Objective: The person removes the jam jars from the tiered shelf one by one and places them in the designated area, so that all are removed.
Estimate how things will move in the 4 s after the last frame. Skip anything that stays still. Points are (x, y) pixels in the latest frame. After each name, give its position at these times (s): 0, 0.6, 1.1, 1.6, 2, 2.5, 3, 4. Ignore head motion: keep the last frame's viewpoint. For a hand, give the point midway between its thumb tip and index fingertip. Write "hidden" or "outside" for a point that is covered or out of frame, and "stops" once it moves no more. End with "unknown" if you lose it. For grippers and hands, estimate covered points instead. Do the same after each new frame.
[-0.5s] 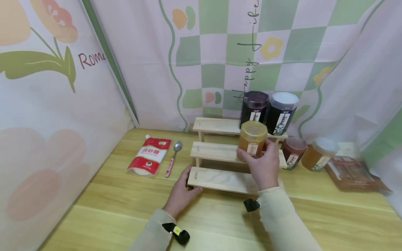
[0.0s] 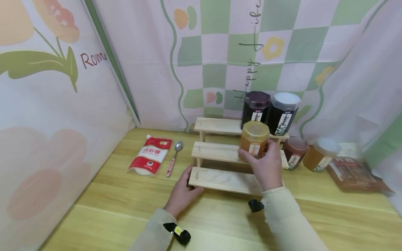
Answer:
right hand: (260, 144) (260, 152) (269, 157) (297, 148) (319, 145) (333, 152) (328, 155) (328, 156)

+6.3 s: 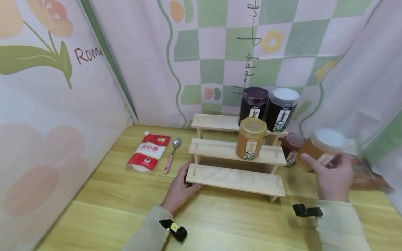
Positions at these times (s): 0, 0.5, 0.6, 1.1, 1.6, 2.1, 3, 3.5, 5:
orange jam jar with white lid: (320, 149) (310, 149) (309, 148) (305, 148) (300, 148) (289, 144) (278, 141) stops
right hand: (325, 149) (315, 148) (313, 149) (311, 147) (305, 145) (295, 144) (284, 143) (282, 143) (299, 150)

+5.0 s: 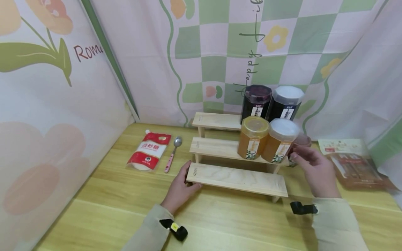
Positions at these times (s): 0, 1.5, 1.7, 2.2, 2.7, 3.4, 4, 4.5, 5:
red jam jar: (302, 142) (302, 147) (301, 147) (303, 149) (303, 154) (302, 162) (304, 174) (308, 185) (311, 186)
right hand: (302, 150) (304, 151) (304, 150) (304, 151) (305, 155) (304, 161) (307, 169) (311, 179) (312, 179)

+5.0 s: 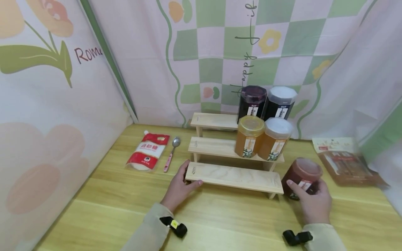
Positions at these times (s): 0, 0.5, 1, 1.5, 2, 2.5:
red jam jar: (301, 177) (307, 173) (300, 168) (282, 171) (280, 171) (275, 170)
right hand: (306, 176) (314, 171) (304, 165) (289, 169) (286, 171) (280, 169)

